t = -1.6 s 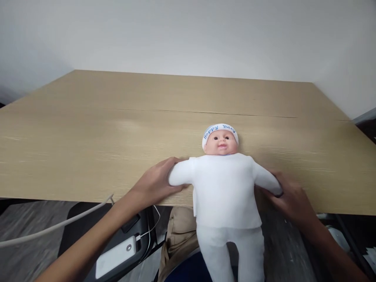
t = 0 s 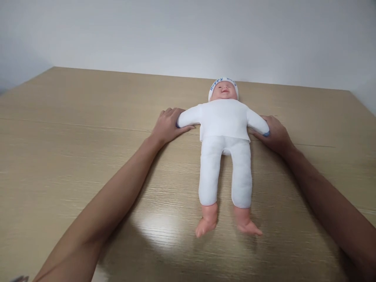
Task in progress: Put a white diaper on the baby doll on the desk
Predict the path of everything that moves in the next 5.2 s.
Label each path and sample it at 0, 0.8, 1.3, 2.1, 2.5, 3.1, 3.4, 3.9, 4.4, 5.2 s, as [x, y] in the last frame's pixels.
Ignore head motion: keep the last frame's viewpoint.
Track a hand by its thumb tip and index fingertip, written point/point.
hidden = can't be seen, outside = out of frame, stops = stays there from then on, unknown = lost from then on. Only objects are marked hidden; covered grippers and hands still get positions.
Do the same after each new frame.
baby doll in white outfit: [224, 124] [226, 124] [228, 125] [228, 125] [228, 125] [228, 125] [228, 125] [228, 125] [228, 125] [228, 114]
white diaper with orange print: outside outside outside outside outside outside outside outside outside [233, 249]
left hand: [195, 128]/[185, 115] [185, 132]/[175, 113] outside unknown
right hand: [251, 131]/[253, 120] [257, 145]/[265, 124] outside outside outside outside outside/[216, 252] [210, 274]/[213, 234] [211, 278]/[211, 241] [207, 208]/[210, 177]

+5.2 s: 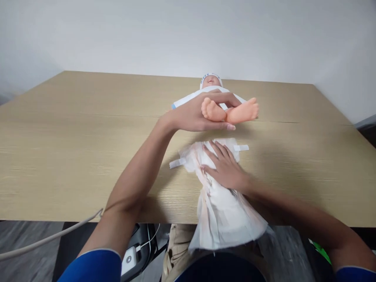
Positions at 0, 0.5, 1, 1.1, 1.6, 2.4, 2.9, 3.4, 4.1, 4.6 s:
baby doll in white outfit: [210, 92] [214, 98] [214, 96] [215, 97] [210, 99] [213, 108] stops
white diaper with orange print: [220, 192] [215, 168] [211, 149] [209, 150] [212, 149] [212, 149] [212, 149] [213, 148] [213, 157] [211, 133]
left hand: [236, 132]/[239, 115] [233, 122]/[234, 105] [232, 119]/[235, 103] [231, 120]/[236, 104] [233, 135]/[236, 119] [188, 156]/[197, 151] [186, 156]/[200, 153] [200, 160]/[200, 152] [189, 163]/[195, 161] [192, 112]/[191, 121]

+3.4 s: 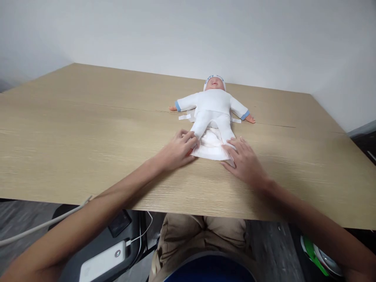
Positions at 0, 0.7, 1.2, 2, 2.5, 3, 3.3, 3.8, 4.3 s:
white diaper with orange print: [211, 143] [211, 150] [210, 126] [210, 126] [210, 126] [212, 134] stops
left hand: [198, 154]/[199, 147] [188, 155]/[193, 154] [194, 106]/[192, 115] [199, 103]/[192, 113] [197, 88]/[196, 95] [226, 119]/[225, 115] [227, 124]/[225, 116] stops
right hand: [223, 160]/[223, 147] [234, 162]/[228, 159] [231, 116]/[231, 122] [234, 116]/[234, 112] [238, 131]/[238, 127] [234, 132]/[240, 133] [233, 134]/[240, 137] [230, 114]/[237, 123] [220, 112]/[225, 119]

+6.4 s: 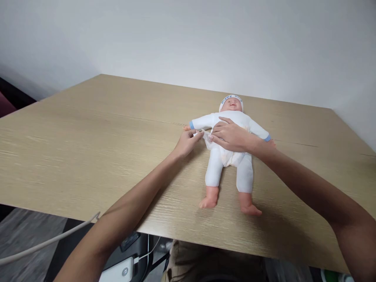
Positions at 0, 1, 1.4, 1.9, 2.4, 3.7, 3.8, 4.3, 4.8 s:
white diaper with orange print: [228, 150] [229, 146] [228, 147] [232, 145] stops
left hand: [204, 132]/[198, 140] [227, 130]/[224, 130] [226, 129]/[224, 124] [222, 171]/[217, 176] [227, 162]/[217, 160] [225, 158]/[221, 156] [227, 156]/[224, 154] [225, 148]/[224, 152] [229, 147]/[224, 153]
right hand: [210, 138]/[211, 146] [225, 127]/[232, 132] [229, 129]/[231, 126] [235, 187]/[233, 189] [235, 165]/[236, 163] [235, 161]/[240, 165] [235, 160]/[240, 163] [238, 152]/[240, 160] unknown

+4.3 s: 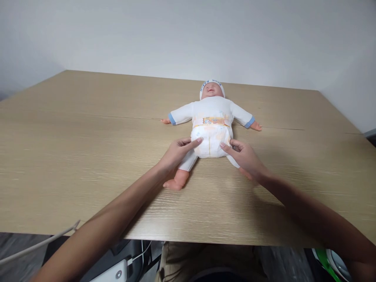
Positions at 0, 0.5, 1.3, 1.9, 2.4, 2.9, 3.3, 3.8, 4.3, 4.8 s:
left hand: [204, 140]/[205, 146] [208, 139]/[206, 147] [206, 154]/[206, 143] [209, 159]/[206, 141] [205, 157]/[205, 149] [203, 154]/[207, 145] [198, 142]/[202, 142] [194, 138]/[195, 146] [194, 137]/[188, 149] [193, 135]/[184, 149]

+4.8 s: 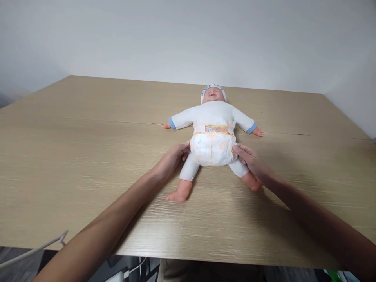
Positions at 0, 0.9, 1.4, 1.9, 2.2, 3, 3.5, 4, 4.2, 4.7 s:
left hand: [194, 142]/[186, 156] [200, 142]/[195, 154] [203, 147]/[202, 154] [205, 149]/[207, 150] [209, 167]/[207, 150] [208, 164]/[206, 154] [206, 158]/[204, 158] [200, 147]/[201, 149] [199, 148]/[199, 151] [196, 148]/[193, 148]
right hand: [231, 146]/[235, 156] [231, 147]/[229, 154] [223, 156]/[228, 162] [222, 156]/[224, 160] [217, 166]/[220, 159] [218, 163]/[220, 159] [219, 163]/[220, 158] [220, 160]/[222, 154] [223, 159]/[230, 162] [230, 158]/[232, 157]

